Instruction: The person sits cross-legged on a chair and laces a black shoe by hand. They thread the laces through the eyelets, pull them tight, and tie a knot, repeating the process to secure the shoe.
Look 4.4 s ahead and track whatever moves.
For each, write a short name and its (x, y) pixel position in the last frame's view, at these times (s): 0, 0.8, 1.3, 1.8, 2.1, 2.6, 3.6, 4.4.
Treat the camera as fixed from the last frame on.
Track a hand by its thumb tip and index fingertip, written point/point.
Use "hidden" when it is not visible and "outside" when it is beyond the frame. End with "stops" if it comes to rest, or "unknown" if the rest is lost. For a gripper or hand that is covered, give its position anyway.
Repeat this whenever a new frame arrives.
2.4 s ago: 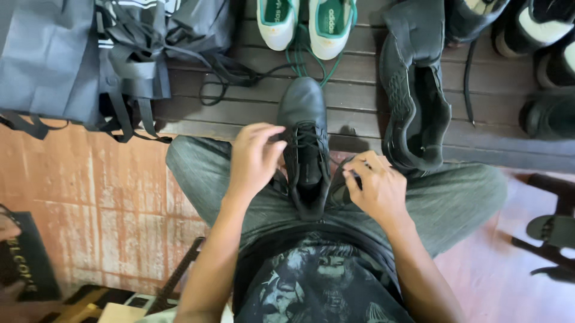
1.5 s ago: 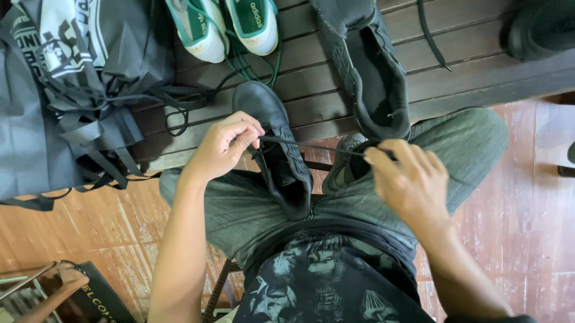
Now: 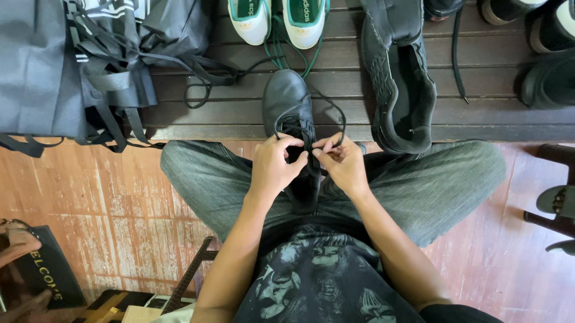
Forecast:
black shoelace: (307, 126) (308, 126) (311, 130) (309, 134) (299, 142) (294, 160) (297, 135) (294, 140)
left hand: (308, 154)/(303, 146) (308, 153)/(305, 145) (312, 154)/(307, 149) (297, 160)/(296, 162) (282, 188)/(281, 190) (217, 237)/(218, 239) (297, 163)/(295, 156) (300, 165)/(295, 167)
right hand: (315, 151)/(325, 149) (321, 146)/(326, 144) (317, 150)/(318, 143) (310, 153)/(330, 148) (314, 154)/(336, 151) (317, 154)/(343, 156) (318, 134)/(319, 130) (300, 165)/(324, 154)

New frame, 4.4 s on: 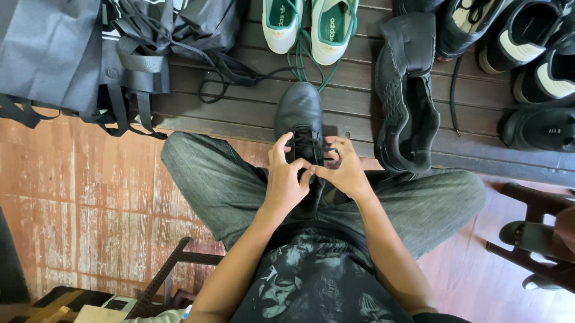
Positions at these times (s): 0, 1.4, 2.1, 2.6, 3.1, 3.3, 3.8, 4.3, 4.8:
black shoelace: (308, 145) (307, 159) (307, 152) (305, 152) (306, 140) (308, 141) (314, 139) stops
left hand: (311, 170)/(307, 171) (294, 220)/(287, 219) (283, 217)/(277, 214) (292, 202)/(286, 190) (312, 160)/(311, 158) (314, 157)/(313, 157) stops
right hand: (311, 170)/(335, 162) (319, 170)/(320, 153) (322, 166)/(325, 156) (324, 157)/(326, 155) (331, 157)/(325, 148) (328, 156)/(323, 151) (328, 151)/(331, 148) (329, 154)/(324, 150) (324, 149)/(337, 158)

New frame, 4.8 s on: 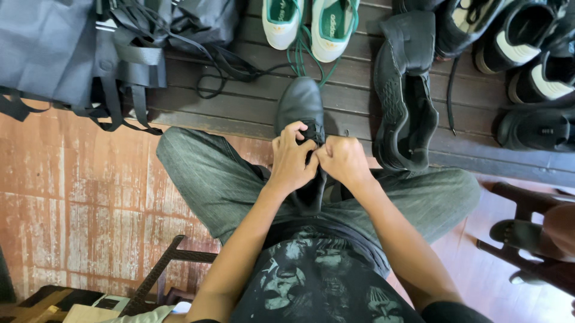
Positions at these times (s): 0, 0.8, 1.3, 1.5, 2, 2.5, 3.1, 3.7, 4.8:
black lace-up shoe: (304, 139) (303, 141) (304, 142) (302, 141) (303, 140) (304, 140) (304, 144) (304, 145) (300, 151)
black shoelace: (312, 135) (309, 138) (307, 138) (308, 137) (308, 134) (309, 137) (307, 138) (308, 143) (302, 153)
left hand: (315, 154)/(311, 153) (313, 154)/(308, 154) (310, 157)/(307, 152) (312, 154)/(310, 148) (311, 151)/(310, 153) (313, 148)/(311, 154) (309, 159)/(306, 163) (310, 171)/(307, 174) (310, 189)/(306, 189)
right hand: (321, 145)/(335, 154) (324, 154)/(319, 149) (315, 153)/(319, 150) (318, 144)/(319, 145) (325, 149)/(320, 143) (317, 155)/(318, 150) (321, 161)/(322, 149) (319, 167)/(319, 155) (313, 177)/(321, 158)

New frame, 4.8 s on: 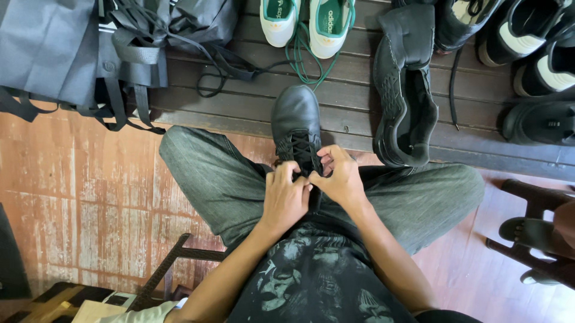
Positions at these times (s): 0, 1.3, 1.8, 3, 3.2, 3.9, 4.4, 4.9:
black lace-up shoe: (300, 149) (308, 139) (309, 137) (309, 131) (309, 128) (305, 135) (305, 135) (305, 128)
black shoelace: (302, 151) (311, 133) (313, 131) (309, 123) (308, 120) (241, 111) (277, 93) (277, 96)
left hand: (310, 187)/(305, 187) (292, 169)/(291, 127) (301, 159)/(289, 143) (306, 145)/(282, 140) (282, 125)/(280, 141) (206, 130)/(211, 146) (257, 136)/(261, 138) (301, 124)/(298, 119)
right hand: (314, 175)/(321, 156) (326, 147)/(328, 132) (321, 150)/(336, 135) (325, 136)/(331, 115) (324, 132)/(333, 116) (281, 100)/(270, 107) (314, 69)/(317, 48) (310, 135)/(304, 127)

